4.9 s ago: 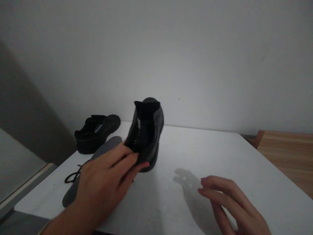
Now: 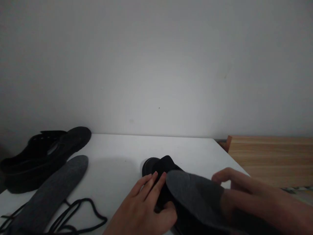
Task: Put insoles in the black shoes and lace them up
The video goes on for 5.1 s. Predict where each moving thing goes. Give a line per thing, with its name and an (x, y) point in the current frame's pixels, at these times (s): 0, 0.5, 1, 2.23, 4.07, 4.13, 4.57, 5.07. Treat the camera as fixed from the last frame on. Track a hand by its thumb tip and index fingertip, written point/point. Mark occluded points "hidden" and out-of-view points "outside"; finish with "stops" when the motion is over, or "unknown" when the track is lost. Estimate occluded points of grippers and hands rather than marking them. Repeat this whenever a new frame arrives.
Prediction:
black leather shoe: (169, 180) (170, 188) (168, 185) hidden hidden (165, 194) (180, 224) (180, 224)
black shoelace: (76, 214) (76, 214) (76, 214) (76, 214) (74, 226) (73, 227) (76, 224) hidden
left hand: (163, 199)/(168, 204) (163, 200)/(168, 207) (162, 199)/(166, 197) unknown

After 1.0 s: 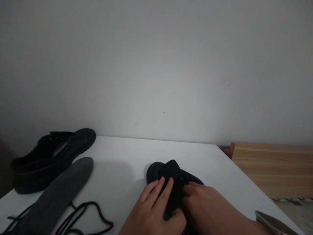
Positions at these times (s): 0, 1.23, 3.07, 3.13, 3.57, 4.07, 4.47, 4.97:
black leather shoe: (175, 191) hidden hidden (172, 200) (188, 233) stops
black shoelace: (82, 217) (82, 217) (80, 230) (79, 232) (82, 228) hidden hidden (170, 171)
right hand: (189, 212)/(185, 215) (174, 208)/(172, 200) unknown

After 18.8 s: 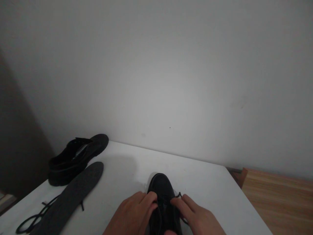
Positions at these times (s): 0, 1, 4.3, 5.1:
black leather shoe: (163, 208) (165, 211) hidden (166, 219)
black shoelace: (176, 197) hidden (219, 225) (197, 194)
left hand: (149, 206)/(156, 207) (152, 204)/(159, 206) (229, 191)/(249, 203) (203, 163)/(214, 181)

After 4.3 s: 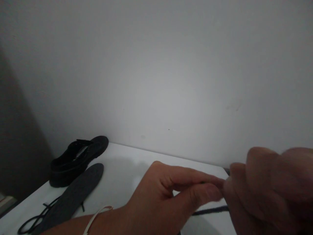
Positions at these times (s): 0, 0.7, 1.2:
black shoelace: (208, 211) (191, 187) (194, 192)
left hand: (218, 184)/(235, 194) (196, 160)/(207, 176) (203, 165)/(222, 187)

